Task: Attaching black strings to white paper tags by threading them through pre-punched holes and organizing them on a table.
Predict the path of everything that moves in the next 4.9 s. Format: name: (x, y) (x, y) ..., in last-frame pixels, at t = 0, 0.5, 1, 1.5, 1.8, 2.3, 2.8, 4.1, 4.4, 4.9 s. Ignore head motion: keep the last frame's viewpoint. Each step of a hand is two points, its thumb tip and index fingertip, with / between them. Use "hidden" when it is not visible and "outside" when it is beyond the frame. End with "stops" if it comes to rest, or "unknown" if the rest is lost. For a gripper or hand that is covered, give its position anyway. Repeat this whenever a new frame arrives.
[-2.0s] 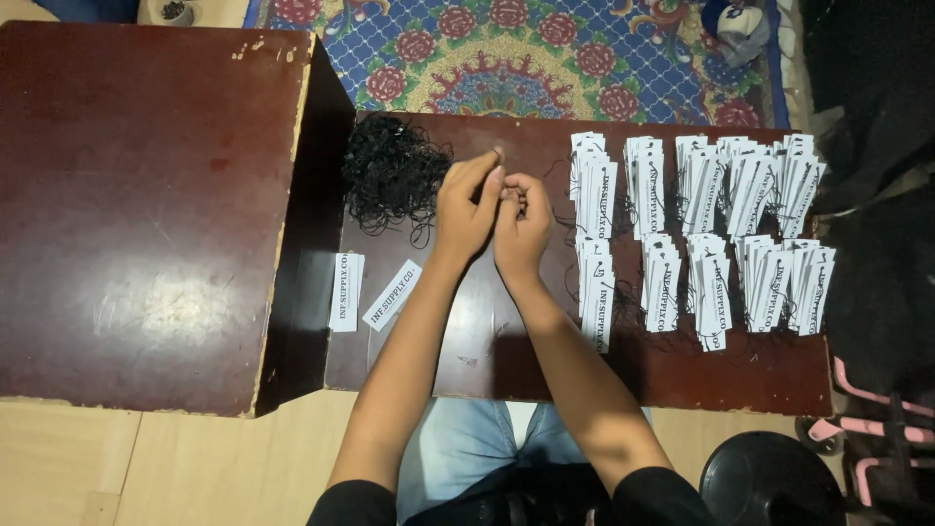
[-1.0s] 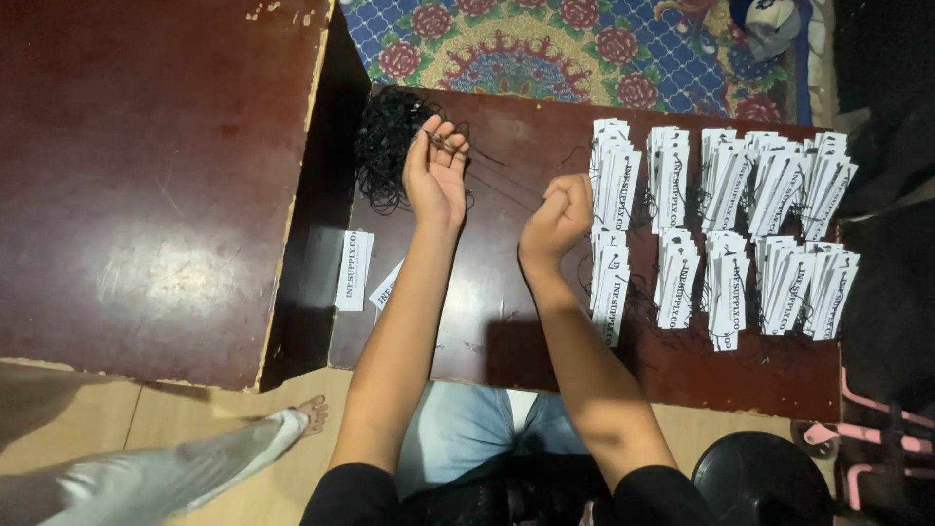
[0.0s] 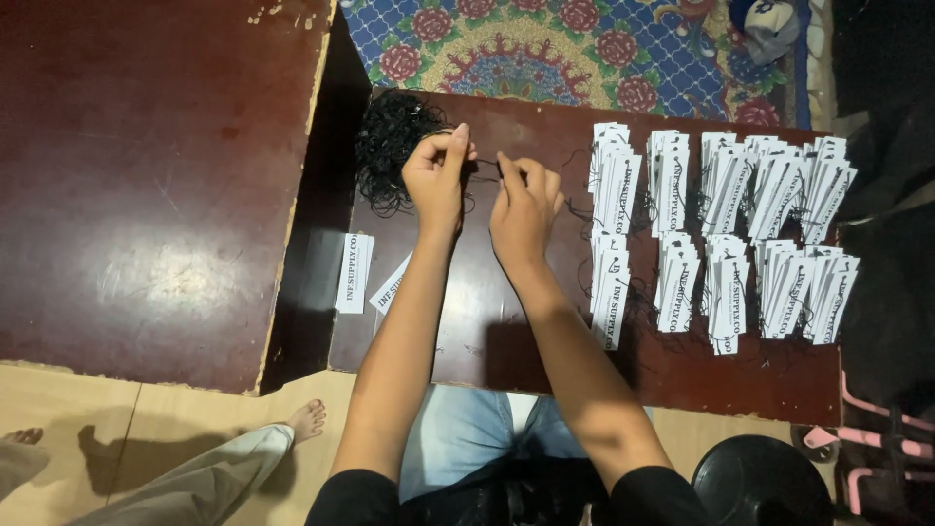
white printed paper tag: (352, 273) (352, 273) (352, 273) (352, 273) (352, 273) (352, 273) (352, 273) (424, 205) (541, 179) (532, 179)
thin black string: (486, 162) (475, 181) (551, 177) (536, 180) (529, 179) (528, 162) (516, 162) (525, 169) (514, 159) (515, 162)
left hand: (462, 131)/(464, 141) (399, 126)/(420, 147) (416, 124)/(411, 97) (444, 123)/(434, 143) (456, 115)/(422, 88) (521, 163)/(535, 155) (519, 163)/(526, 163) (517, 164)/(512, 174) (511, 152)/(510, 159) (512, 155)/(516, 155)
right hand: (505, 182)/(496, 156) (499, 185)/(500, 191) (550, 180)/(551, 163) (528, 164)/(524, 163) (521, 164)/(514, 161) (536, 161)/(538, 153) (501, 171)/(497, 175) (449, 182)/(436, 184) (538, 171)/(550, 152) (516, 169)/(531, 165)

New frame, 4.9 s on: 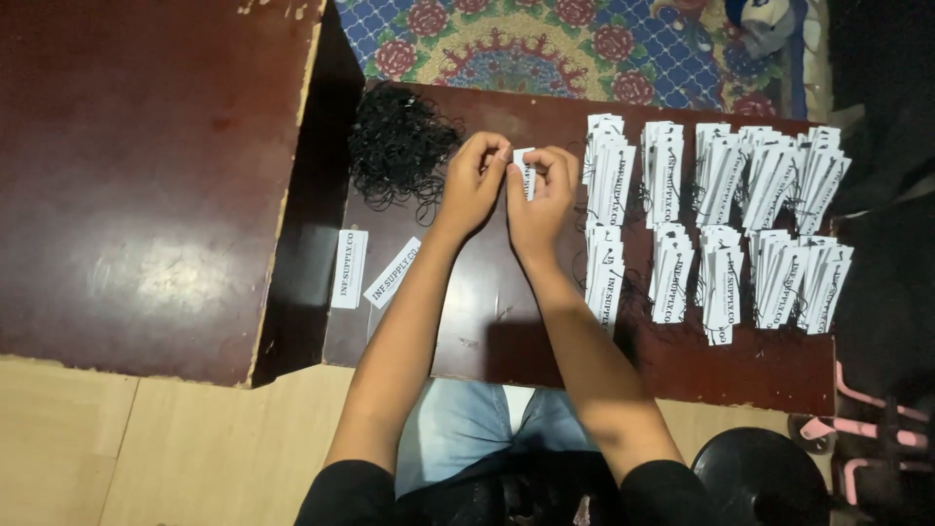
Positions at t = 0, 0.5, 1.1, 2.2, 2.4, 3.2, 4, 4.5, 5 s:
white printed paper tag: (526, 174) (531, 167) (529, 166) (488, 148) (495, 151) (503, 156) (513, 156) (534, 147) (773, 123)
thin black string: (508, 158) (512, 151) (514, 151) (489, 163) (496, 156) (498, 158) (507, 156) (539, 184) (765, 167)
left hand: (505, 151)/(510, 151) (512, 159)/(518, 153) (513, 154)/(520, 149) (464, 132)/(470, 129) (472, 139)/(476, 133) (494, 147)/(492, 123) (501, 147)/(503, 139) (470, 133)/(480, 135) (514, 160)/(509, 136)
right hand: (509, 165)/(525, 160) (516, 157)/(522, 150) (524, 157)/(520, 147) (503, 195)/(497, 194) (505, 175)/(514, 171) (495, 174)/(508, 159) (501, 171)/(508, 154) (514, 170)/(531, 162) (736, 151)/(774, 138)

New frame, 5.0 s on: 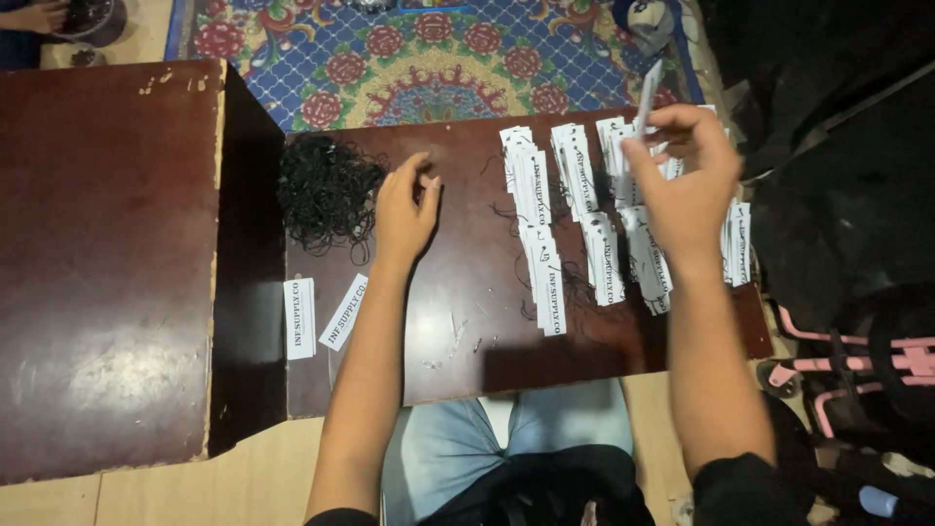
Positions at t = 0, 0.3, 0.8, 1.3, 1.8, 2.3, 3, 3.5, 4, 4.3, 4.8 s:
white printed paper tag: (644, 110) (777, 102) (719, 152) (712, 154) hidden hidden (710, 168) stops
thin black string: (652, 149) (752, 161) hidden hidden hidden hidden hidden hidden hidden hidden hidden
left hand: (438, 180)/(429, 158) (440, 186)/(436, 163) (443, 188)/(440, 171) (443, 189)/(440, 171) (444, 189)/(441, 173) (443, 189)/(440, 173) (442, 185)/(444, 179) (437, 182)/(440, 177) (344, 166)/(371, 151) (317, 159)/(361, 161) (362, 158)/(380, 160)
right hand: (625, 139)/(652, 123) (764, 131)/(793, 106) (710, 180)/(730, 171) (709, 165)/(734, 154) (666, 173)/(686, 157) (667, 172)/(684, 156) (638, 181)/(652, 170) (597, 158)/(603, 163) (409, 217)/(405, 204) (403, 224)/(378, 202) (402, 234)/(397, 233)

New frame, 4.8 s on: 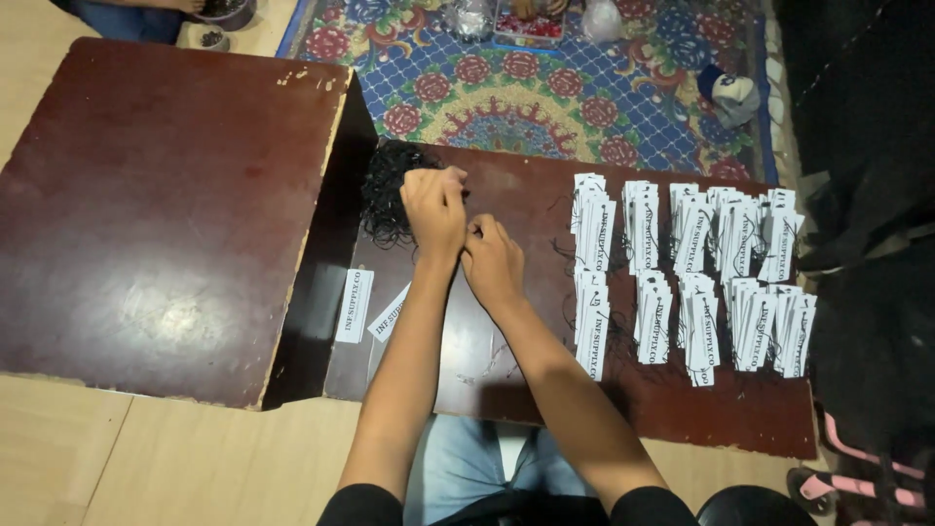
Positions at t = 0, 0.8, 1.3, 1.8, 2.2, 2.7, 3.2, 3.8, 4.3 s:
thin black string: (467, 205) (498, 209) (481, 211) (466, 214) (477, 212) (479, 213) (470, 207) (485, 221) (492, 222)
left hand: (455, 171)/(469, 176) (491, 195)/(486, 224) (451, 176)/(459, 171) (382, 161)/(396, 156) (365, 164)/(372, 152) (369, 162)/(377, 155) (466, 169)/(462, 174) (405, 168)/(429, 165) (383, 173)/(405, 199)
right hand: (468, 246)/(463, 245) (501, 215)/(496, 215) (493, 225)/(491, 226) (497, 230)/(500, 228) (513, 226)/(508, 216) (522, 227)/(511, 220) (476, 223)/(478, 209) (513, 214)/(504, 214) (528, 216)/(518, 213)

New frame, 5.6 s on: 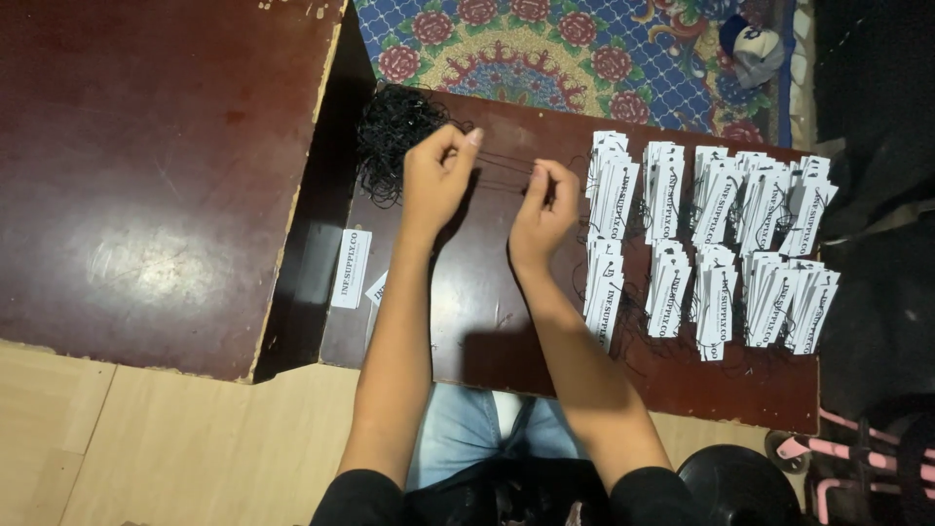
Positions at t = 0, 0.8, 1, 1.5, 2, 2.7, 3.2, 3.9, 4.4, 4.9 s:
thin black string: (504, 168) (529, 188) (527, 188) (528, 188) (526, 187) (525, 186) stops
thin black string: hidden (377, 127) (392, 124) (381, 124) (366, 139) (314, 111) (296, 89) (347, 152) (388, 154) hidden
left hand: (477, 139)/(471, 164) (380, 130)/(374, 107) (397, 113)/(386, 117) (379, 109)/(369, 115) (355, 119)/(340, 130) (297, 58)/(282, 88) (263, 10)/(256, 35) (323, 102)/(317, 121) (383, 138)/(376, 127) (476, 152)/(488, 131)
right hand: (540, 170)/(535, 164) (519, 171)/(512, 169) (517, 170)/(509, 169) (515, 170)/(509, 171) stops

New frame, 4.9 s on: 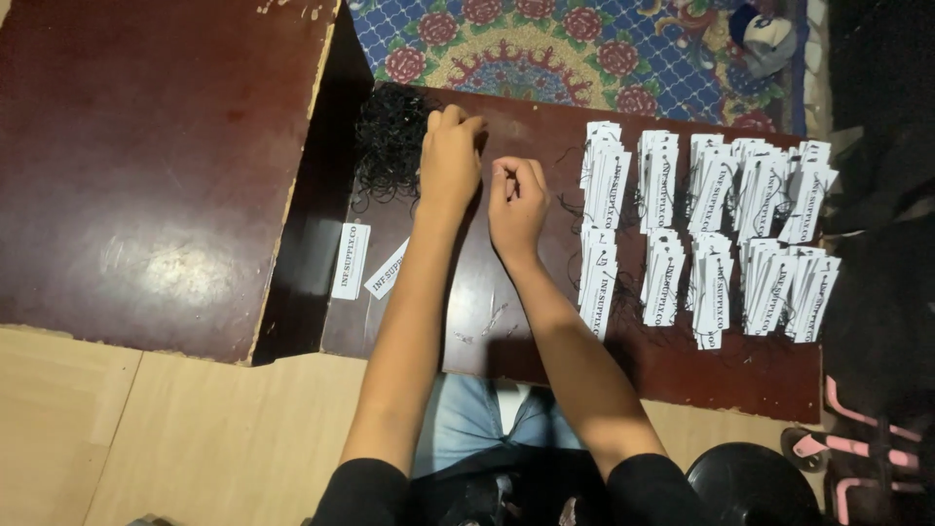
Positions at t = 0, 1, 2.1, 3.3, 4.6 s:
thin black string: (510, 184) (488, 168) (498, 178) (503, 168) (499, 197)
left hand: (471, 152)/(482, 131) (487, 163)/(483, 153) (486, 152)/(494, 196) (495, 153)/(502, 152) (495, 158)/(501, 162)
right hand: (500, 169)/(494, 170) (484, 178)/(484, 162) (519, 171)/(519, 171) (527, 175)/(519, 200) (374, 251)/(367, 259)

